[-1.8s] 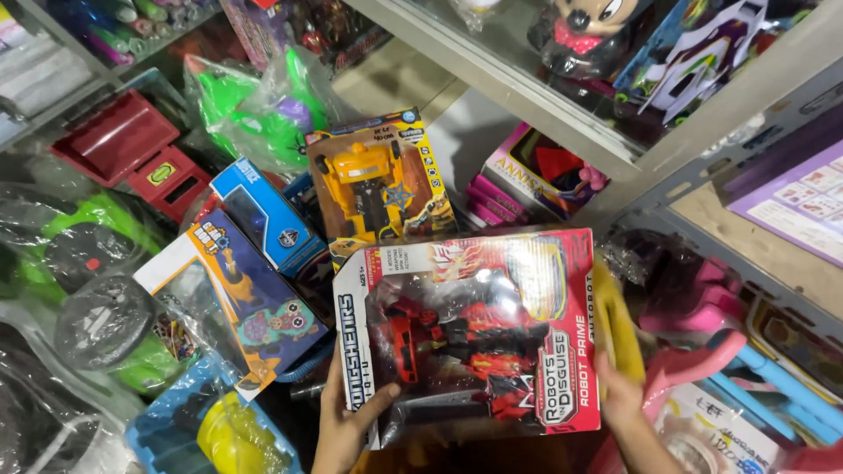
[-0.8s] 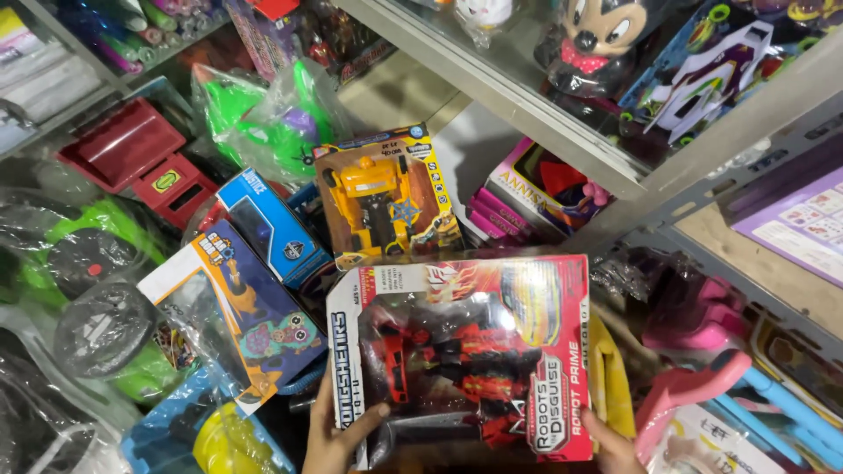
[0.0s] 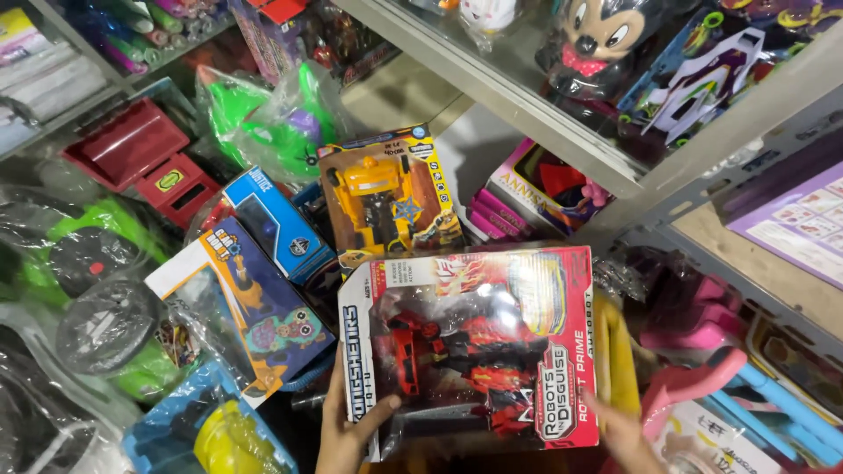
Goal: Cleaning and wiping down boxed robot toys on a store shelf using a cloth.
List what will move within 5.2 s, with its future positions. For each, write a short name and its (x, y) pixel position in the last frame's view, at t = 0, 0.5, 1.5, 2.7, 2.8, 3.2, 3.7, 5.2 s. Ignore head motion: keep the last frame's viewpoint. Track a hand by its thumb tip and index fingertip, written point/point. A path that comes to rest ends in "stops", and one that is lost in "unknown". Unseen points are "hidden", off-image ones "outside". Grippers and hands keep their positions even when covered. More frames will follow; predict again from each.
folded yellow cloth: (615, 358) (625, 366) (619, 379) (622, 320) (610, 251) (549, 395) (564, 289) (555, 383)
left hand: (397, 404)/(350, 340) (400, 401)/(355, 340) (399, 397)/(353, 333) (394, 403)/(357, 339) (399, 402)/(359, 338) (396, 395)/(352, 335) (391, 398)/(355, 342) (360, 375)/(342, 331)
right hand: (591, 394)/(573, 381) (610, 399)/(607, 377) (617, 386)/(617, 365) (611, 351)/(594, 342) (618, 290)/(600, 276) (494, 451)/(469, 428) (528, 334)/(501, 282) (548, 439)/(481, 399)

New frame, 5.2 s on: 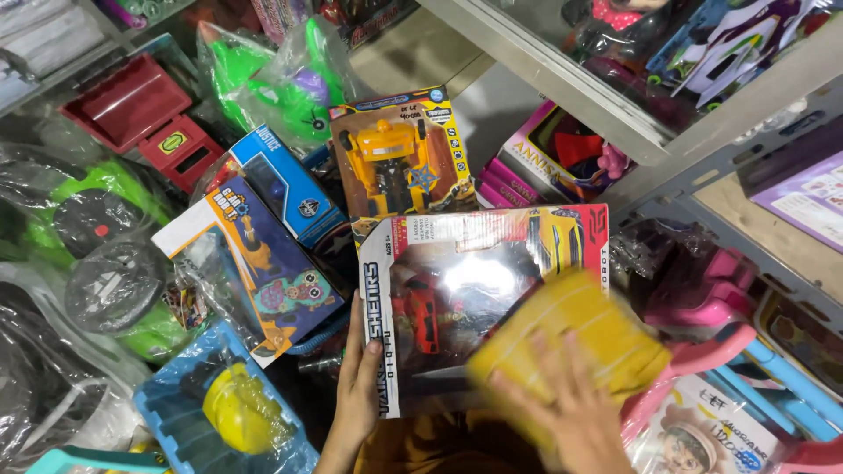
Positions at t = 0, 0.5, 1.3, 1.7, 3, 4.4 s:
red and white Robot Prime toy box: (482, 308) (477, 308) (484, 312) (487, 303) (487, 309) (560, 309)
folded yellow cloth: (569, 353) (593, 262) (516, 207) (493, 336) (510, 245) (631, 317)
left hand: (375, 340)/(357, 297) (379, 342)/(361, 300) (377, 339)/(362, 299) (387, 350)/(366, 302) (381, 337)/(365, 297) (510, 309)/(475, 164)
right hand: (560, 407)/(495, 366) (551, 321)/(526, 269) (474, 262)/(431, 211) (477, 413)/(421, 382) (478, 321)/(430, 282) (614, 337)/(612, 313)

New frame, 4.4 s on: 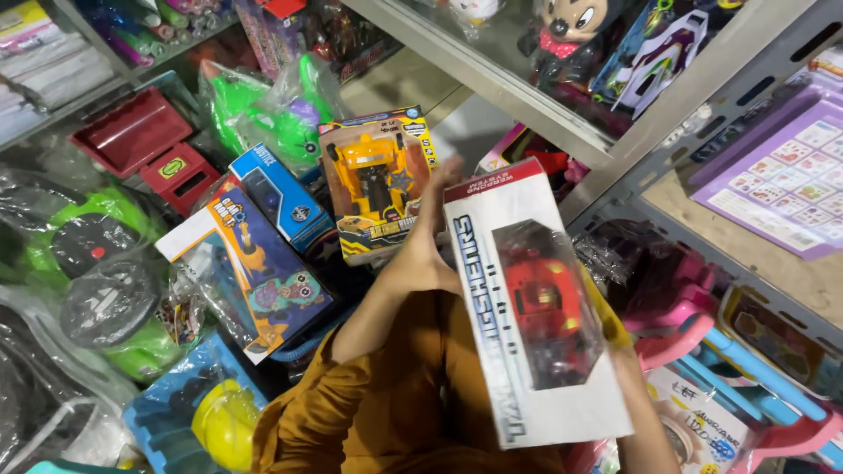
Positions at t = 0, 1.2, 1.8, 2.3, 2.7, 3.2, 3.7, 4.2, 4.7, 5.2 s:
red and white Robot Prime toy box: (533, 303) (564, 327) (473, 337) (470, 332) (470, 328) (469, 322) (466, 316) (466, 324) stops
folded yellow cloth: (605, 316) hidden (575, 243) (580, 284) (590, 288) (587, 359) (556, 344) (506, 310) (506, 249) (509, 240)
left hand: (481, 293)/(448, 164) (488, 323)/(470, 220) (420, 339)/(384, 267) (412, 331)/(375, 266) (416, 336)/(383, 267) (415, 332)/(383, 266) (411, 327)/(379, 263) (411, 338)/(380, 269) (408, 340)/(380, 268) (398, 347)/(376, 271)
right hand: (589, 334)/(588, 313) (632, 302)/(622, 290) (571, 290)/(564, 275) (571, 319)/(565, 306) (576, 338)/(579, 322) (575, 313)/(567, 300) (550, 421)/(549, 379) (502, 362)/(451, 319) (499, 318)/(498, 235) (496, 299)/(474, 244)

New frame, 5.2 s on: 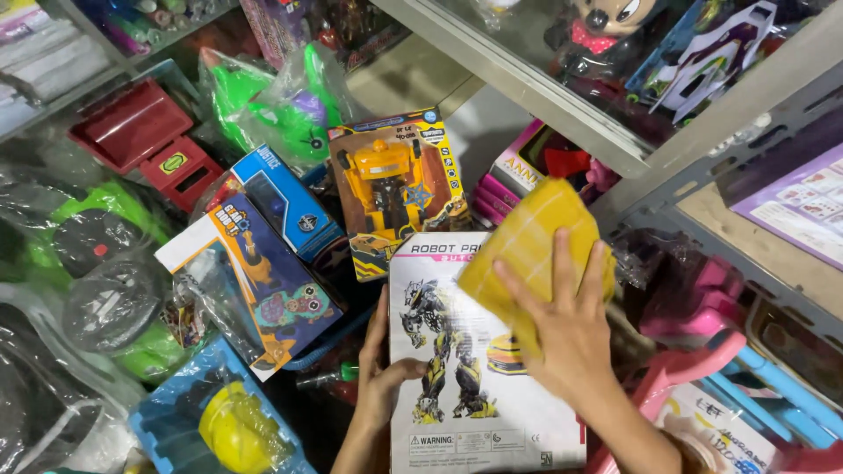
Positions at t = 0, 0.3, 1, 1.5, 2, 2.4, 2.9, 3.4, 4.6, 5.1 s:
red and white Robot Prime toy box: (487, 353) (491, 350) (485, 337) (486, 335) (485, 340) (487, 339) (486, 341) (486, 333) stops
folded yellow cloth: (537, 261) (554, 241) (499, 233) (456, 303) (559, 293) (511, 379) (500, 392) (551, 353) (455, 378) (444, 355)
left hand: (416, 373)/(391, 288) (411, 385)/(393, 291) (404, 384)/(385, 287) (401, 375)/(399, 305) (401, 381)/(392, 297) (398, 379)/(386, 298) (399, 382)/(389, 295) (398, 377)/(388, 292) (393, 339)/(385, 292) (405, 389)/(400, 330)
right hand: (521, 323)/(499, 265) (522, 299)/(513, 240) (482, 293)/(434, 247) (462, 349)/(393, 333) (552, 377)/(515, 315) (506, 436)/(459, 399) (484, 447)/(435, 422) (533, 422)/(491, 369) (477, 400)/(421, 372) (460, 418)/(390, 388)

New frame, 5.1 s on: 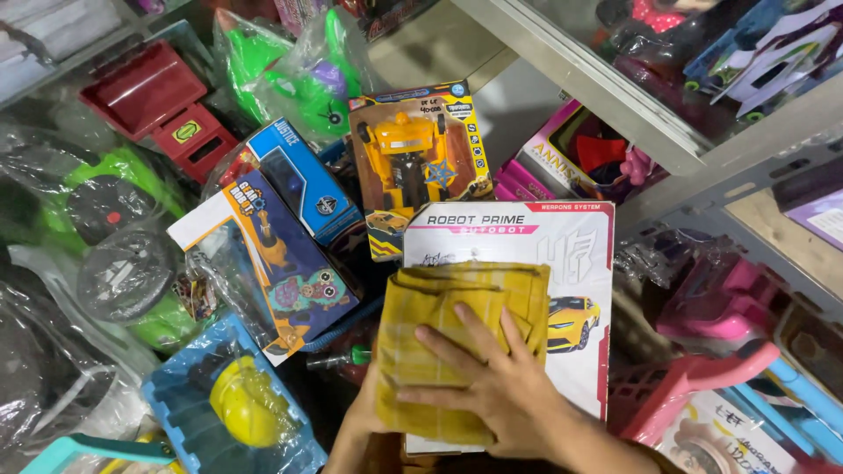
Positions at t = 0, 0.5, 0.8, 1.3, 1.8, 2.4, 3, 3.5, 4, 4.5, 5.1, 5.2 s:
red and white Robot Prime toy box: (507, 324) (508, 333) (511, 329) (509, 325) (509, 323) (504, 328) (504, 327) (503, 328) (500, 325) (492, 309) stops
folded yellow cloth: (461, 350) (526, 212) (577, 220) (559, 395) (533, 400) (480, 333) (447, 289) (577, 248) (563, 400) (484, 399) (459, 294) (470, 250)
left hand: (418, 382)/(412, 319) (438, 405)/(393, 313) (440, 402)/(382, 304) (436, 402)/(383, 306) (425, 378)/(404, 308) (393, 378)/(394, 302) (417, 393)/(378, 318) (420, 395)/(369, 314) (416, 392)/(378, 313) (404, 385)/(384, 311) (419, 407)/(396, 315) (419, 404)/(388, 307)
right hand: (475, 414)/(405, 383) (495, 290)/(447, 241) (527, 302)/(501, 252) (545, 436)/(500, 407) (515, 449)/(469, 427) (482, 411)/(418, 362) (465, 352)/(391, 323) (554, 329)/(517, 272) (550, 449)/(507, 423) (533, 373)/(477, 358) (477, 364)/(395, 322) (468, 327)/(407, 291)

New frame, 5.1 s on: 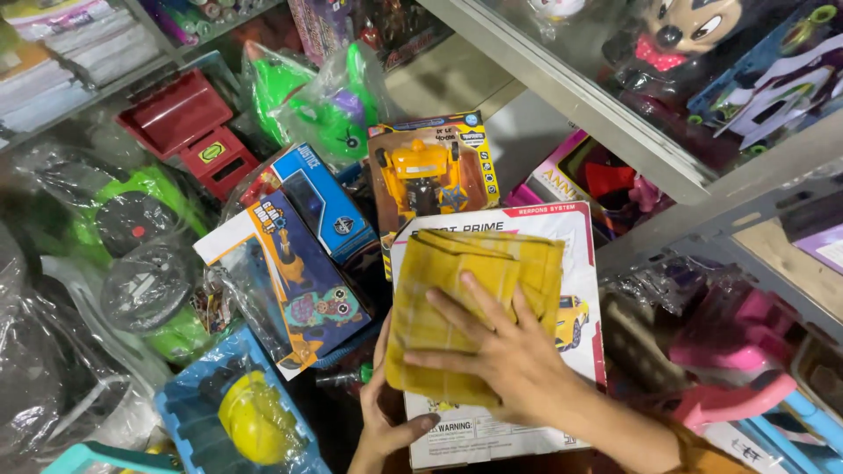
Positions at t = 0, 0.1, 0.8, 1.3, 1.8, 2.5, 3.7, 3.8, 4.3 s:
folded yellow cloth: (472, 313) (483, 271) (565, 290) (572, 420) (482, 410) (482, 229) (482, 406) (475, 368) (620, 249)
left hand: (431, 424)/(410, 332) (430, 421)/(402, 324) (434, 420)/(402, 332) (432, 422)/(405, 328) (387, 390)/(398, 317) (433, 415)/(409, 333) (382, 390)/(400, 315) (387, 381)/(397, 311) (430, 398)/(391, 313)
right hand: (489, 384)/(409, 339) (480, 346)/(422, 308) (548, 377)/(507, 321) outside/(519, 446) outside/(445, 460) (461, 312)/(406, 277) (486, 467)/(426, 413) (475, 455)/(409, 406) (606, 262)/(607, 228)

